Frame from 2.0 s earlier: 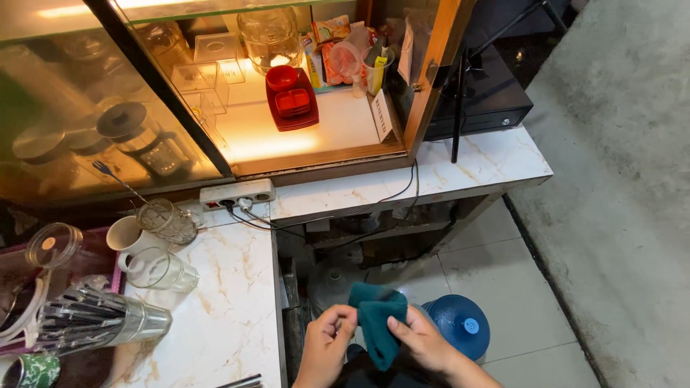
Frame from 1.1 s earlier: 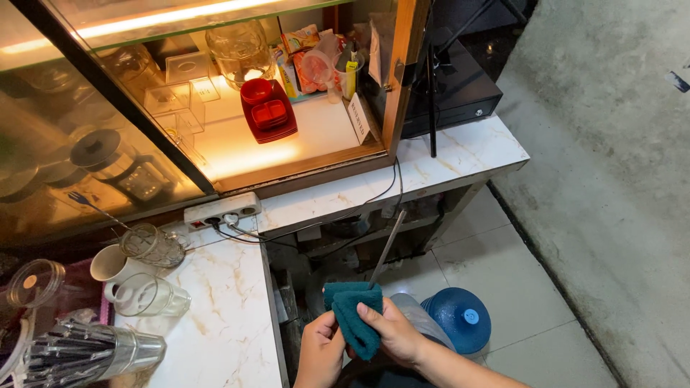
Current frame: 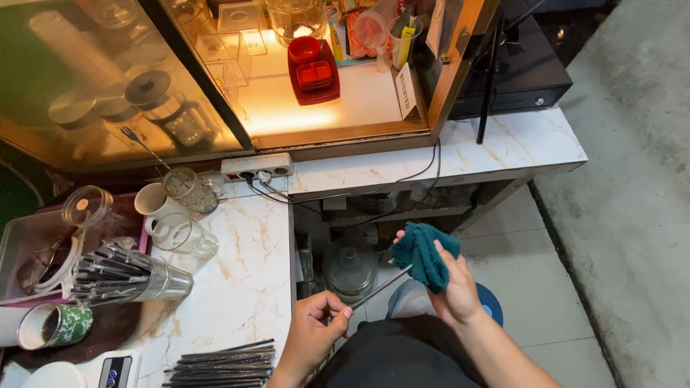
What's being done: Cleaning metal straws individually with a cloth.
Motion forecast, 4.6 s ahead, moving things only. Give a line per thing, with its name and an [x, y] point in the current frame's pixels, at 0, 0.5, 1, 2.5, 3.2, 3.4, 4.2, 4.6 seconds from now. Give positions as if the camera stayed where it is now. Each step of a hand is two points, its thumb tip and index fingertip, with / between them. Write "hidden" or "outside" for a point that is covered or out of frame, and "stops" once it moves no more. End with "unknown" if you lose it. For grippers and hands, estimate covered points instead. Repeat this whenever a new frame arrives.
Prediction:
teal cloth: [425, 253] [381, 297] [369, 319] [350, 328] [363, 310] [385, 297] [385, 295] [394, 284]
metal straw: [386, 286] [353, 299] hidden [42, 367] hidden hidden hidden hidden
metal straw: hidden hidden hidden hidden hidden hidden [245, 275] [340, 247]
left hand: [349, 309]/[344, 319] [340, 310]/[332, 311] [363, 321]/[355, 325] [20, 386]/outside [129, 341]/[115, 341] [165, 379]/[181, 363] [239, 315]/[233, 302] [329, 293]/[340, 287]
right hand: [436, 241]/[412, 228] [396, 308]/[373, 264] [384, 331]/[354, 286] [350, 332]/[337, 313] [360, 309]/[354, 296] [389, 272]/[367, 276] [397, 263]/[371, 281] [412, 273]/[389, 273]

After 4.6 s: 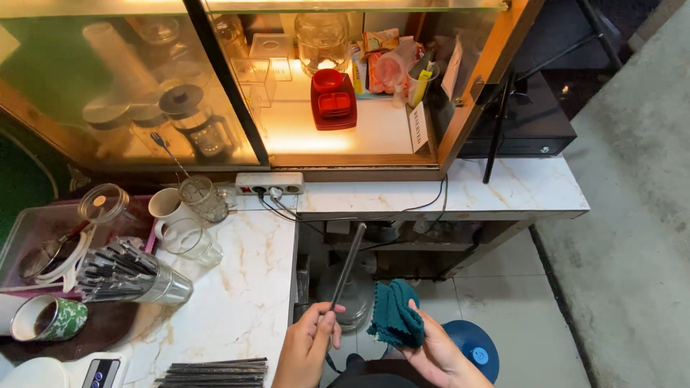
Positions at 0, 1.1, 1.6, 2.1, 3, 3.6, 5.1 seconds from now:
teal cloth: [396, 314] [395, 348] [428, 305] [474, 298] [503, 281] [498, 287] [465, 301]
metal straw: [346, 269] [423, 311] [448, 280] [491, 276] [528, 260] [517, 263] [467, 261]
left hand: [331, 316]/[342, 311] [382, 341]/[382, 354] [392, 311]/[394, 328] [417, 318]/[424, 320] [461, 310]/[460, 298] [469, 312]/[467, 300] [437, 311]/[437, 301]
right hand: [415, 304]/[392, 301] [392, 353]/[370, 326] [427, 296]/[409, 284] [479, 291]/[451, 274] [522, 270]/[477, 259] [507, 276]/[467, 267] [461, 302]/[443, 288]

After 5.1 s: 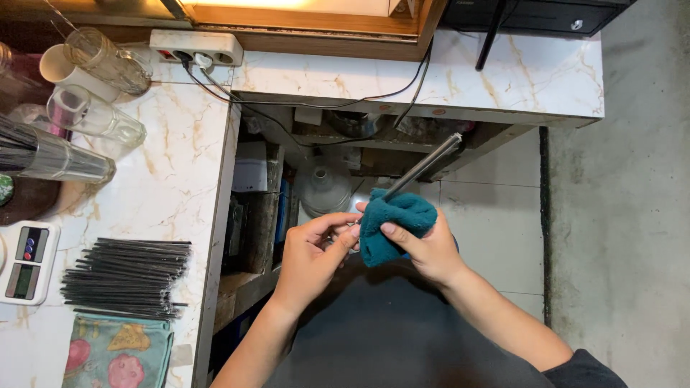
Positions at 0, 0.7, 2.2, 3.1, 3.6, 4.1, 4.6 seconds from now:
teal cloth: [394, 224] [364, 232] [338, 194] [331, 206] [320, 210] [323, 203] [325, 214]
metal straw: [408, 179] [387, 203] outside hidden hidden hidden hidden
metal straw: hidden hidden hidden hidden [145, 235] [224, 151] [326, 172]
left hand: [357, 232]/[362, 220] [343, 238]/[339, 239] outside [115, 247]/[117, 238] [110, 247]/[105, 245] [199, 206]/[206, 188] [278, 213]/[291, 213]
right hand: [385, 226]/[375, 206] [357, 224]/[336, 211] [341, 176]/[329, 174] [338, 186]/[322, 189] [328, 190]/[312, 194] [342, 188]/[322, 181] [339, 215]/[326, 208]

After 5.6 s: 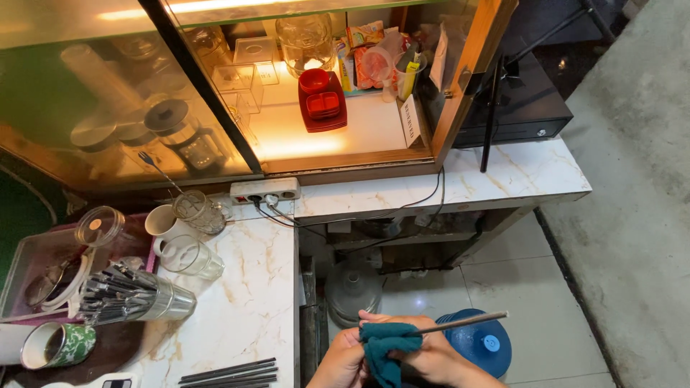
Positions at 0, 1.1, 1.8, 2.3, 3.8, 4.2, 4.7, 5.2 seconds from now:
teal cloth: [388, 348] [467, 270] [384, 328] [427, 275] [422, 269] [427, 269] [414, 272] [418, 273]
metal straw: [437, 328] [411, 301] [412, 289] [394, 298] [380, 302] [210, 295] [82, 332] hidden
left hand: [377, 338]/[386, 337] [358, 327]/[359, 337] [375, 333]/[366, 335] [358, 332]/[355, 332] [341, 338]/[335, 336] [164, 366]/[153, 367] outside [124, 280]/[125, 277]
right hand: [387, 352]/[368, 330] [473, 271]/[455, 248] [378, 325]/[360, 312] [425, 267]/[406, 258] [427, 252]/[402, 250] [427, 253]/[404, 256] [413, 257]/[396, 257] [417, 261]/[401, 260]

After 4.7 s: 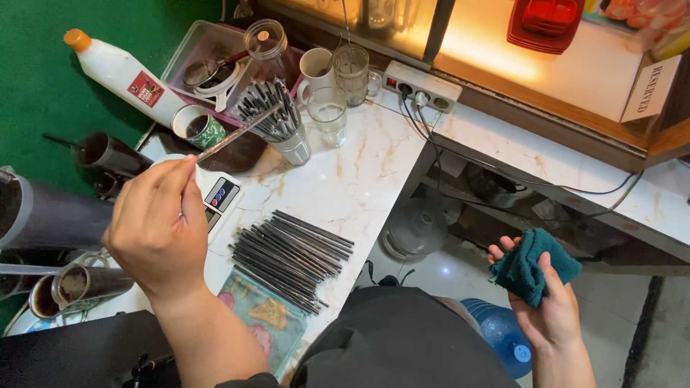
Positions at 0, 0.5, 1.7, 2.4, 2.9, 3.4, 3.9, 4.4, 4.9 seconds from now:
teal cloth: [534, 266] [535, 270] [513, 278] [530, 303] [549, 308] [522, 324] [547, 300] [540, 309] [579, 307]
metal straw: hidden hidden [320, 211] [361, 245] [520, 327] [528, 274] [578, 283] [581, 291] [551, 307]
metal straw: hidden hidden hidden [316, 204] [302, 210] stops
left hand: [186, 173]/[190, 165] [274, 107]/[276, 104] [295, 210]/[292, 209] [338, 226]/[345, 220] [500, 305]/[521, 302] [525, 287]/[552, 283] [505, 298]/[497, 292] [512, 305]/[515, 300] [499, 315]/[495, 316]
right hand: [548, 252]/[520, 240] [547, 259]/[522, 245] [530, 275]/[513, 267] [547, 298]/[526, 283] [569, 306]/[548, 292] [541, 317]/[518, 295] [556, 297]/[539, 285] [550, 308]/[534, 296] [588, 304]/[564, 291]

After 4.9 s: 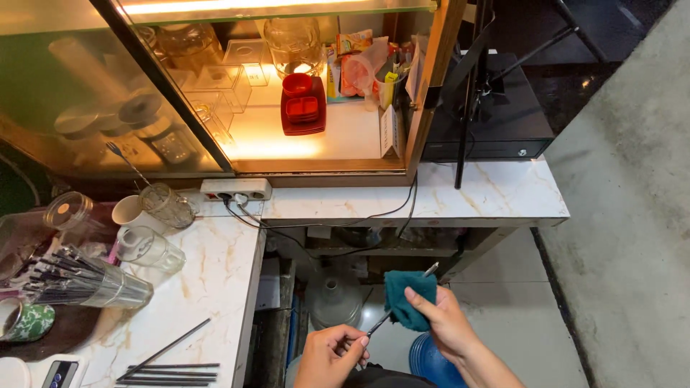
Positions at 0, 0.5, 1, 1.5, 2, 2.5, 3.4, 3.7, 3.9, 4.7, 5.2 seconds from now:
teal cloth: [410, 297] [454, 273] [391, 339] [399, 346] [423, 318] [396, 311] [399, 330] [393, 333] [383, 320] [391, 306] [437, 276]
metal straw: [395, 308] [369, 296] [407, 305] [433, 325] [379, 334] [6, 358] hidden hidden hidden hidden hidden
metal straw: [165, 349] [165, 349] [165, 349] [165, 349] [165, 349] [165, 349] [158, 340] [146, 336] [221, 321] [393, 300] [354, 281]
left hand: [364, 339]/[365, 341] [333, 334]/[341, 337] [365, 334]/[370, 340] [382, 340]/[383, 349] [333, 352]/[338, 362] outside [122, 358]/[135, 351] [122, 360]/[119, 355] [225, 324]/[225, 309] [360, 324]/[349, 316] [323, 311]/[313, 307]
right hand: [410, 291]/[398, 290] [463, 270]/[444, 256] [389, 369]/[364, 315] [396, 346]/[369, 325] [430, 308]/[393, 304] [394, 302]/[375, 295] [395, 325]/[381, 303] [393, 323]/[380, 309] [388, 306]/[373, 308] [393, 287]/[382, 298] [448, 259]/[425, 260]

